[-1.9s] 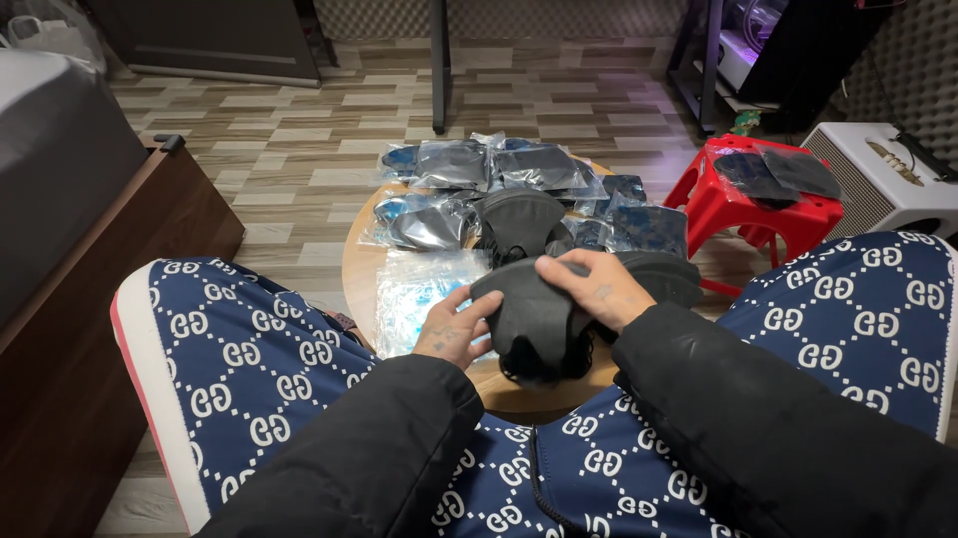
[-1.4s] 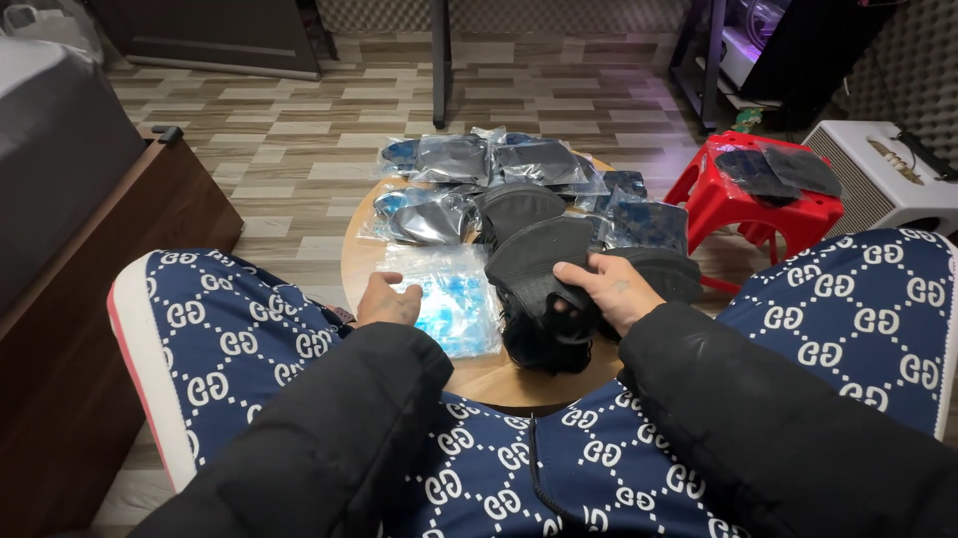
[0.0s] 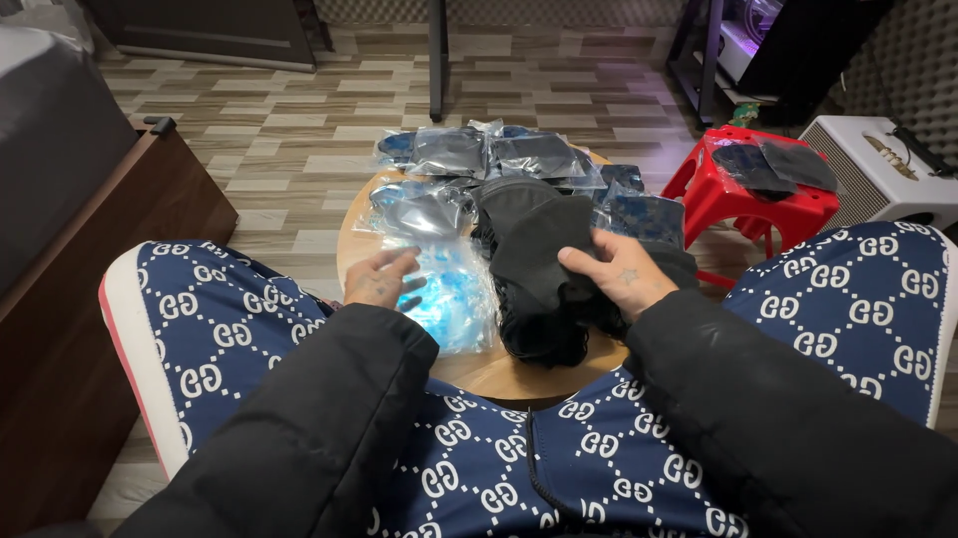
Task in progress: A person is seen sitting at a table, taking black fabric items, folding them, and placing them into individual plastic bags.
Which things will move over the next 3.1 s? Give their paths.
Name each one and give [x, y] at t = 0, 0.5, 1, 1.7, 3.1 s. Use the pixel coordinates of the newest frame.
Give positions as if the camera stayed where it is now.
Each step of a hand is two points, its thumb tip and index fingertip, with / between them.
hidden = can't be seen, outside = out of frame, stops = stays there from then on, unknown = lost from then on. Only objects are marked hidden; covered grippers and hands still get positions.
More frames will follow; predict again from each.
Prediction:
bunch of black face masks: [545, 250] [583, 193] [576, 236] [544, 297] [530, 206]
clear plastic bag: [440, 278] [490, 261] [537, 287] [530, 300] [520, 189]
left hand: [418, 257]/[411, 252] [482, 255]/[466, 237] [529, 283]/[521, 264] [526, 254]/[505, 204] [498, 223]/[497, 222]
right hand: [548, 248]/[551, 243] [583, 199]/[586, 185] [584, 238]/[569, 227] [555, 288]/[551, 290] [549, 259]/[547, 255]

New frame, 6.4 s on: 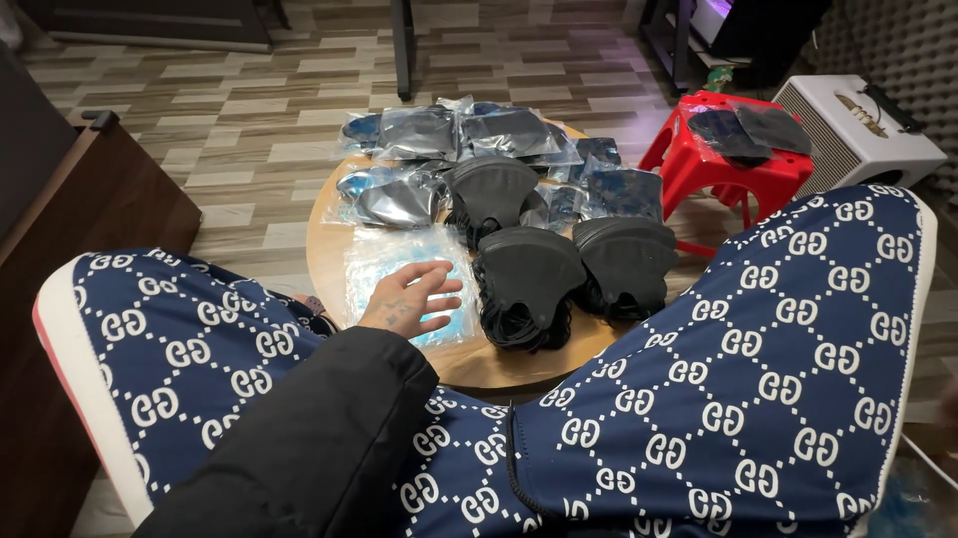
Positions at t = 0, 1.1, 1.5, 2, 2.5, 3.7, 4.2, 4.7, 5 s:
bunch of black face masks: [528, 266] [528, 266] [532, 267] [484, 293] [474, 302] [482, 300] [491, 305] [500, 290] [487, 291]
black face mask: hidden hidden hidden [521, 252] [521, 252] [496, 294] [494, 303] [500, 290] [488, 290]
left hand: [444, 271]/[449, 266] [453, 288]/[459, 283] [477, 261]/[469, 263] [468, 266]/[459, 274] [456, 278]/[441, 285] [481, 269]/[482, 281] [471, 260]/[482, 276] [438, 245]/[463, 236] [476, 267]/[475, 279]
right hand: [873, 147]/[857, 151] [556, 274]/[569, 243] [568, 242]/[565, 234] [536, 261]/[532, 261] [549, 284]/[543, 262] [523, 278]/[527, 269] [525, 274]/[522, 268] [524, 267]/[516, 270] [526, 256]/[519, 260]

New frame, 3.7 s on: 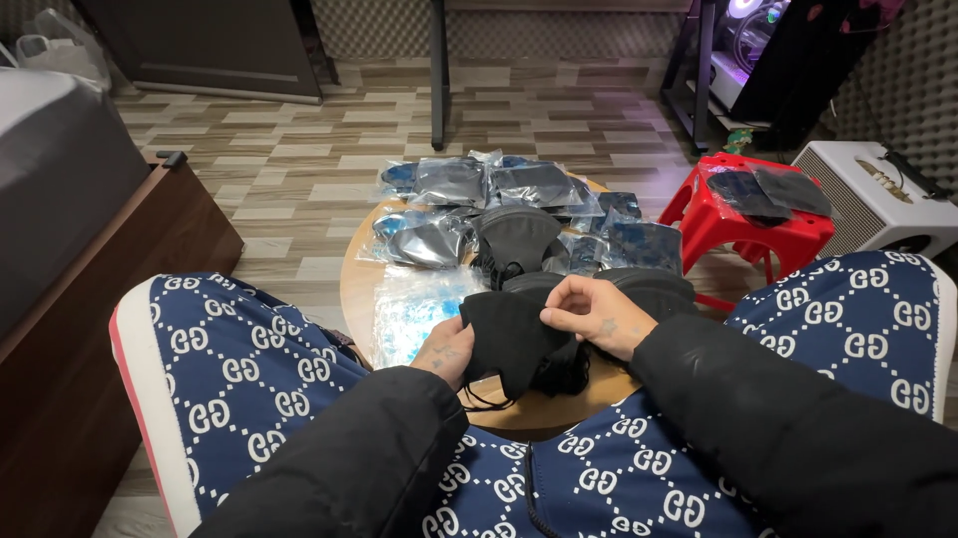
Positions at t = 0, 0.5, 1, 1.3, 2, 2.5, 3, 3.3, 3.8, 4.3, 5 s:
bunch of black face masks: [503, 336] [511, 341] [521, 327] [508, 328] [490, 327] [489, 327] [481, 320] [506, 331] [518, 336] [520, 324] [508, 328]
black face mask: hidden hidden hidden hidden [546, 303] [548, 302] [555, 318] [525, 335] [521, 334] hidden hidden
left hand: [503, 307]/[502, 319] [495, 298]/[504, 314] [466, 281]/[489, 275] [499, 304]/[497, 316] [478, 309]/[467, 319] [475, 309]/[466, 320] [468, 305]/[463, 316] [505, 298]/[506, 316] [492, 274]/[497, 306] [463, 279]/[478, 268] [491, 310]/[489, 318]
right hand: [543, 317]/[546, 310] [545, 314]/[542, 308] [544, 308]/[536, 310] [547, 297]/[539, 300] [569, 316]/[580, 288] [580, 287]/[582, 282] [568, 290]/[562, 284] [545, 311]/[540, 300] [543, 307]/[546, 303] [546, 297]/[538, 304] [544, 299]/[541, 305]

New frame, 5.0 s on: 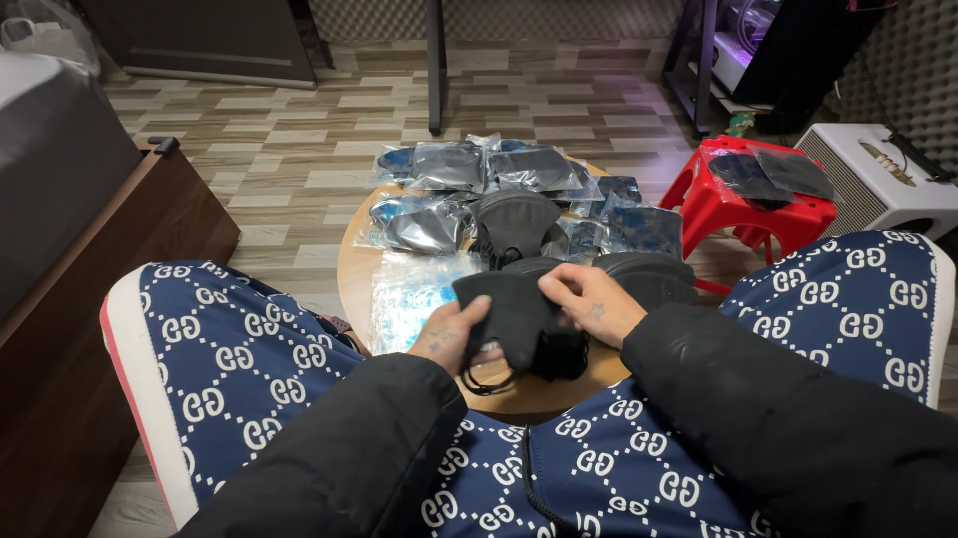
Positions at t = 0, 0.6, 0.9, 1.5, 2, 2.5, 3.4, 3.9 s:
bunch of black face masks: [506, 314] [487, 312] [484, 311] [501, 318] [522, 317] [525, 310] [485, 310] [493, 313]
black face mask: hidden [544, 286] [547, 287] [515, 315] [526, 315] hidden hidden hidden
left hand: [489, 295]/[487, 304] [469, 298]/[462, 308] [467, 298]/[460, 307] [499, 297]/[491, 306] [490, 272]/[504, 299] [467, 269]/[489, 259] [466, 300]/[464, 308] [476, 301]/[470, 312]
right hand: [542, 284]/[539, 291] [575, 304]/[592, 273] [578, 286]/[585, 277] [545, 293]/[537, 289] [547, 294]/[553, 293] [549, 282]/[545, 296] [560, 294]/[560, 289] [567, 310]/[583, 274]

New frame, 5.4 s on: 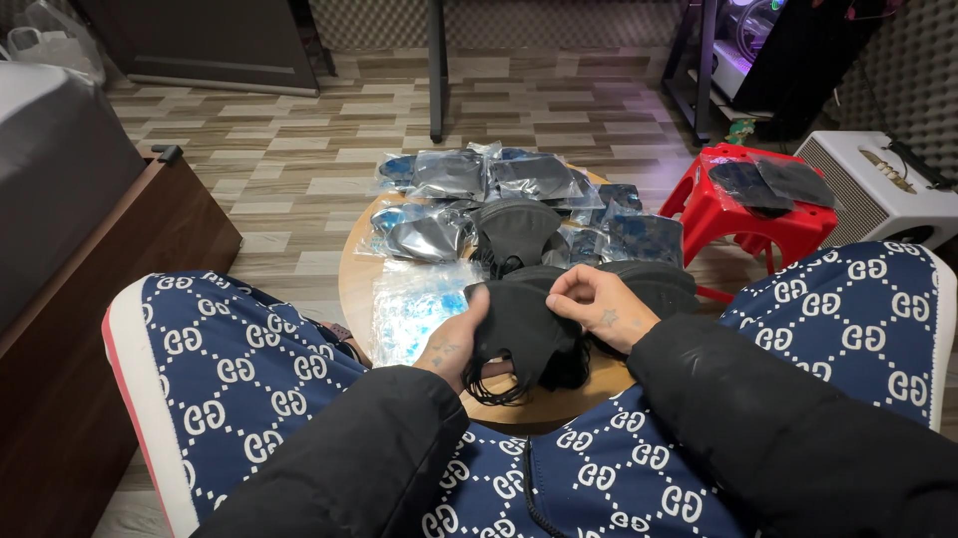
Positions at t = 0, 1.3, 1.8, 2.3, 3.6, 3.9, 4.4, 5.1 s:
bunch of black face masks: [515, 327] [487, 319] [492, 320] [493, 321] [514, 325] [516, 323] [521, 317] [486, 317]
black face mask: hidden [542, 289] [542, 289] [542, 289] [521, 324] hidden hidden hidden
left hand: [492, 285]/[503, 310] [469, 306]/[467, 318] [477, 306]/[473, 317] [480, 308]/[476, 318] [505, 282]/[507, 310] [502, 282]/[501, 304] [461, 272]/[488, 265] [474, 307]/[467, 318]
right hand: [549, 301]/[553, 295] [558, 307]/[562, 292] [570, 310]/[584, 283] [572, 303]/[590, 282] [540, 301]/[546, 299] [542, 292]/[544, 291] [534, 291]/[528, 311] [557, 313]/[562, 297]

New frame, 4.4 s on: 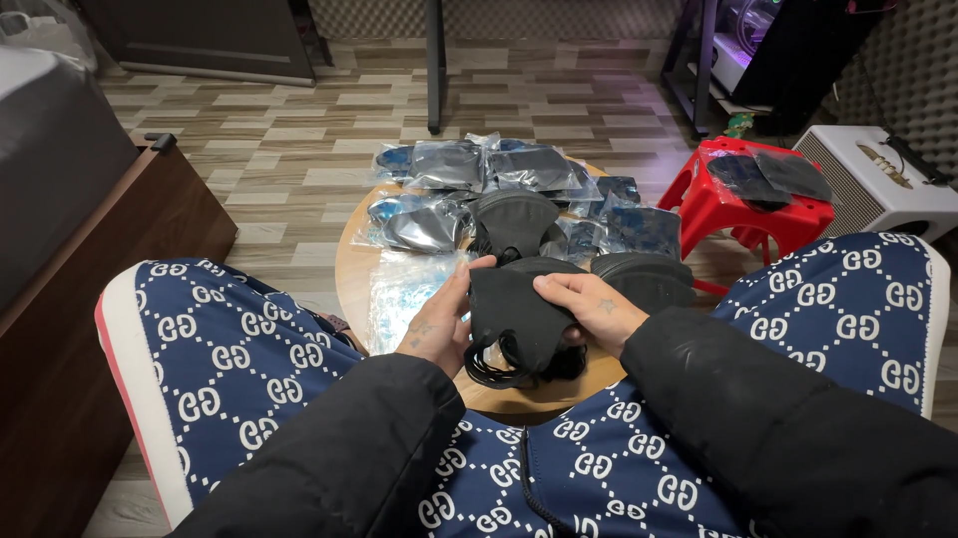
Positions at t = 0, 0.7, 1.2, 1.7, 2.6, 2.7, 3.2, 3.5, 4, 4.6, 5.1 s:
bunch of black face masks: [519, 309] [485, 309] [492, 310] [473, 301] [516, 320] [515, 320] [518, 309] [520, 308] [489, 311] [497, 313] [483, 309]
black face mask: hidden [539, 281] [539, 281] [572, 291] [522, 317] [519, 317] hidden hidden hidden hidden hidden
black face mask: hidden hidden hidden hidden hidden hidden hidden hidden [538, 280] [538, 280] [560, 283]
left hand: [460, 263]/[487, 257] [473, 299]/[466, 310] [479, 300]/[471, 308] [458, 293]/[451, 303] [495, 271]/[499, 298] [491, 267]/[490, 298] [458, 263]/[483, 255] [462, 267]/[490, 259] [476, 296]/[467, 307] [482, 300]/[475, 310] [473, 296]/[464, 306]
right hand: [533, 283]/[527, 303] [556, 306]/[560, 289] [568, 299]/[585, 270] [602, 261]/[601, 262] [546, 299]/[550, 292] [545, 296]/[548, 287] [537, 286]/[529, 299] [537, 284]/[530, 299] [551, 286]/[555, 283] [568, 308]/[583, 272] [593, 262]/[590, 255]

